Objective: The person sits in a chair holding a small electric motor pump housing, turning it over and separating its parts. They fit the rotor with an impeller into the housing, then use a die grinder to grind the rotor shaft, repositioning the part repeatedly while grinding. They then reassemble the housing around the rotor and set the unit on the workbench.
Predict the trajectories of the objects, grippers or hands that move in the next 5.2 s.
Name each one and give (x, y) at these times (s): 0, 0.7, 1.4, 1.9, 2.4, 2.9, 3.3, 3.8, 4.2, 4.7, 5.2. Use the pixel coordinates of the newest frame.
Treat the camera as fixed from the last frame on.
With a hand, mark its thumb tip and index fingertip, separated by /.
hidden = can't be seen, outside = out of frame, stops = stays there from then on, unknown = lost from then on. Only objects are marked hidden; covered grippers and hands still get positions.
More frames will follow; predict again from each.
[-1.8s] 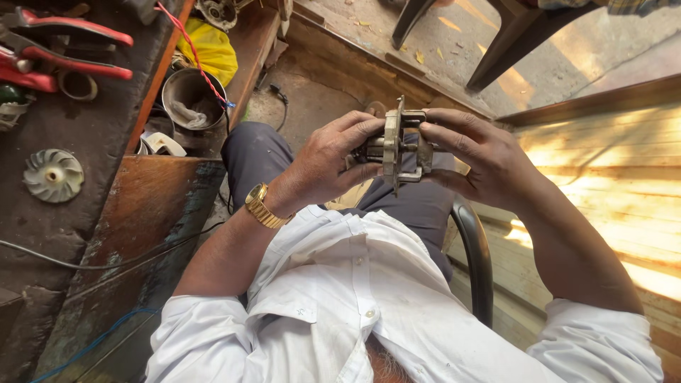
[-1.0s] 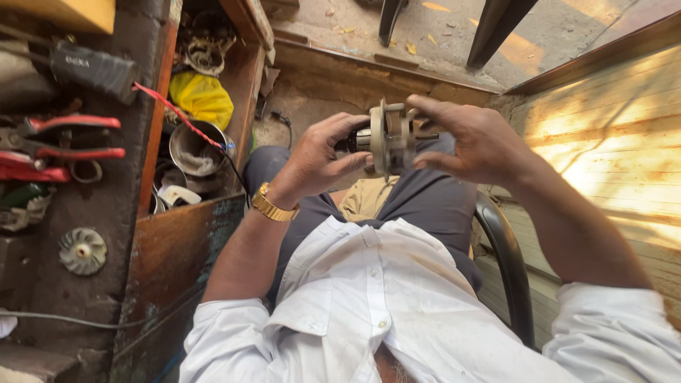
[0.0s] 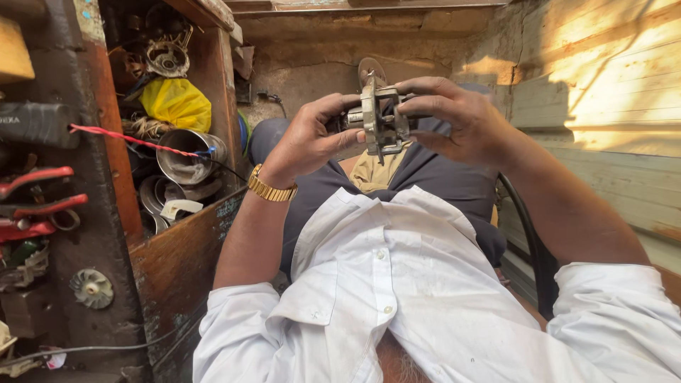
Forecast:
metal motor housing bracket: (383, 117) (386, 121) (393, 111) (402, 112) (405, 111) (409, 109) (414, 110) (413, 108) (414, 111) stops
motor rotor with shaft: (353, 117) (359, 119) (367, 111) (375, 110) (378, 108) (380, 107) (386, 106) (386, 105) (387, 108) stops
left hand: (367, 138)/(371, 102) (371, 136)/(376, 108) (379, 126)/(382, 102) (387, 127)/(392, 101) (389, 127)/(394, 97) (392, 127)/(396, 96) (399, 127)/(402, 96) (399, 124)/(402, 94) (399, 127)/(404, 97) (396, 132)/(399, 103) (400, 133)/(405, 103)
right hand: (414, 138)/(402, 107) (410, 146)/(402, 110) (411, 139)/(409, 99) (424, 126)/(430, 77) (415, 143)/(422, 101) (424, 144)/(437, 88) (427, 143)/(432, 99) (430, 146)/(438, 91) (427, 143)/(431, 99) (435, 158)/(452, 84) (429, 144)/(435, 102)

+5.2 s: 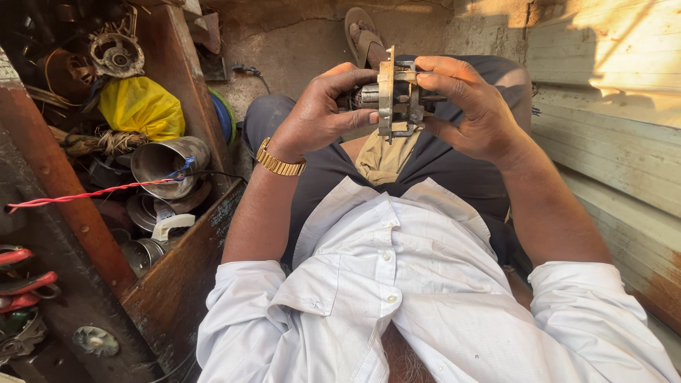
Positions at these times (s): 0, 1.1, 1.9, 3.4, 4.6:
metal motor housing bracket: (398, 97) (397, 96) (396, 96) (388, 99) (386, 108)
motor rotor with shaft: (365, 97) (365, 95) (364, 96) (357, 100) (354, 107)
left hand: (380, 122)/(385, 79) (381, 120)/(384, 76) (378, 119)/(382, 80) (374, 125)/(376, 84) (371, 135)/(372, 90)
right hand: (418, 125)/(420, 81) (415, 131)/(419, 74) (415, 131)/(417, 74) (406, 139)/(419, 65) (410, 143)/(407, 98)

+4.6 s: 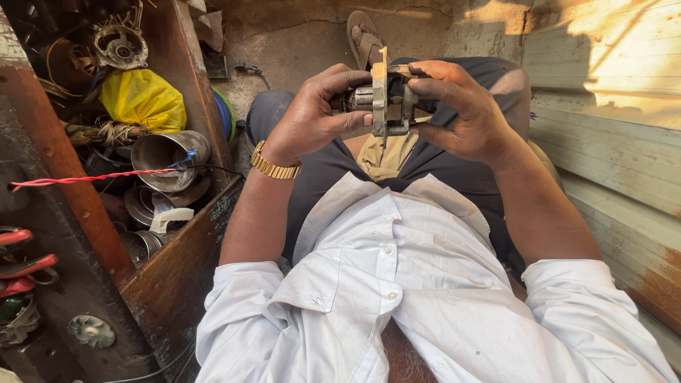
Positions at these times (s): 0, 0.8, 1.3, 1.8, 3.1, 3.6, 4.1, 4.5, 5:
metal motor housing bracket: (390, 99) (408, 118) (399, 129) (396, 133) (403, 124) (410, 128) (410, 133) (382, 155) (302, 209)
motor rotor with shaft: (360, 98) (369, 120) (363, 131) (360, 134) (367, 125) (369, 129) (371, 133) (339, 162) (272, 223)
left hand: (376, 124)/(377, 82) (385, 151)/(389, 101) (378, 162)/(384, 108) (376, 167)/(381, 113) (381, 153)/(387, 104) (382, 161)/(392, 112) (385, 164)/(391, 116) (358, 190)/(362, 139) (298, 238)/(272, 203)
right hand: (413, 134)/(412, 87) (461, 139)/(476, 50) (421, 161)/(427, 126) (419, 161)/(422, 133) (430, 151)/(429, 120) (432, 162)/(443, 102) (430, 169)/(445, 111) (414, 165)/(404, 159) (350, 220)/(306, 183)

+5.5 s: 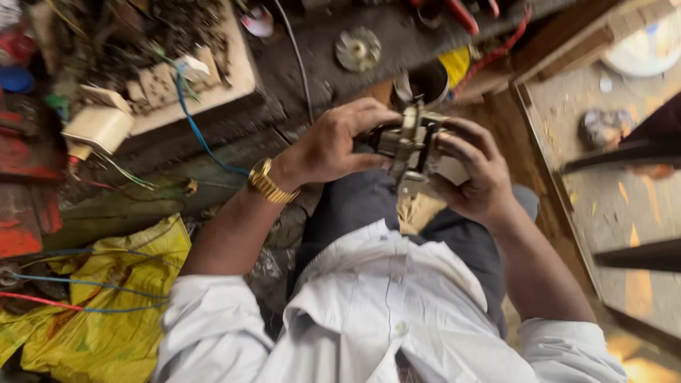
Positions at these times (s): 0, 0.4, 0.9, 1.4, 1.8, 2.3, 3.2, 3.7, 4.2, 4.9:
metal motor housing bracket: (415, 147) (335, 46) outside (396, 35) (441, 132) (496, 154) hidden hidden hidden hidden
motor rotor with shaft: (385, 139) (324, 91) (328, 46) (382, 117) (399, 150) (416, 183) (376, 132) (363, 126) (460, 204) (561, 269)
off-white plastic impeller: (359, 50) (359, 50) (359, 50) (359, 50) (359, 50) (359, 50) (359, 50) (379, 43) (561, 208) (669, 307)
left hand: (393, 169)/(407, 121) (347, 113)/(332, 57) (346, 66)/(330, 15) (398, 142)/(396, 86) (419, 185)/(434, 153) (409, 196)/(431, 173) (367, 145)/(393, 124) (360, 133)/(375, 119) (472, 220)/(476, 201) (570, 290)/(576, 272)
right hand: (427, 171)/(441, 135) (414, 74)/(424, 26) (393, 51)/(404, 27) (411, 140)/(444, 64) (433, 186)/(462, 105) (485, 187)/(532, 134) (376, 35)/outside (381, 62)/(385, 19) (564, 223)/(569, 211) (648, 305)/(675, 304)

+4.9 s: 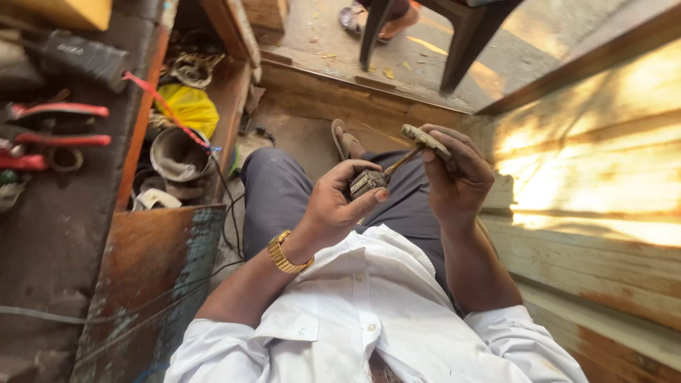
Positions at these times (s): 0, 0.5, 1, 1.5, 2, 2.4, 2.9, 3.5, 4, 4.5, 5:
motor rotor with shaft: (368, 185) (396, 159) (415, 148) (411, 170) (423, 188) (431, 194) (431, 184) (418, 180) (387, 168) (283, 209) (130, 208)
off-white plastic impeller: (428, 143) (420, 133) (436, 113) (433, 141) (452, 169) (459, 177) (462, 167) (441, 165) (396, 147) (269, 199) (93, 195)
left hand: (384, 194)/(380, 173) (401, 165)/(407, 148) (410, 137)/(431, 134) (404, 162)/(426, 155) (417, 190)/(435, 171) (428, 198)/(449, 177) (423, 192)/(447, 160) (412, 194)/(433, 153) (376, 177)/(392, 148) (241, 216)/(277, 161) (68, 195)/(114, 159)
right hand: (423, 151)/(430, 135) (417, 157)/(427, 130) (414, 169)/(449, 108) (389, 202)/(447, 140) (405, 215)/(469, 169) (415, 219)/(478, 179) (426, 222)/(499, 166) (413, 211)/(460, 137) (382, 198)/(417, 124) (289, 230)/(274, 161) (179, 225)/(129, 159)

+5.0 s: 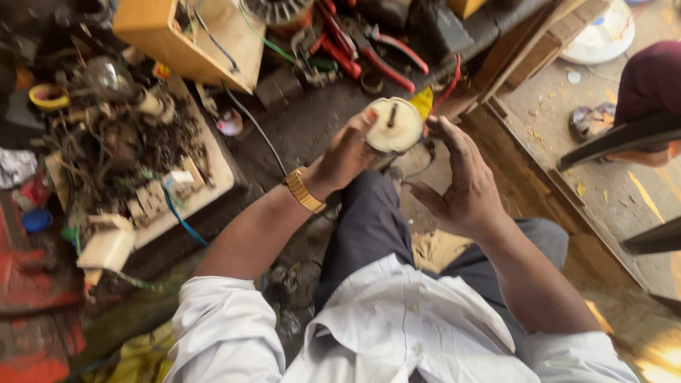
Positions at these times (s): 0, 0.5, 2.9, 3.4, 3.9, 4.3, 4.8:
motor rotor with shaft: (385, 147) (363, 111) (361, 110) (357, 111) (351, 110) (352, 111) (344, 109)
off-white plastic impeller: (392, 124) (364, 87) (347, 87) (345, 88) (338, 87) (341, 87) (333, 85)
dark-handled hammer: hidden hidden hidden hidden hidden (437, 49) (491, 183)
left hand: (371, 111)/(404, 109) (338, 75)/(375, 80) (331, 71)/(363, 93) (322, 68)/(360, 89) (314, 71)/(353, 91) (319, 68)/(356, 90) (310, 72)/(346, 87)
right hand: (409, 186)/(444, 122) (482, 115)/(408, 101) unknown

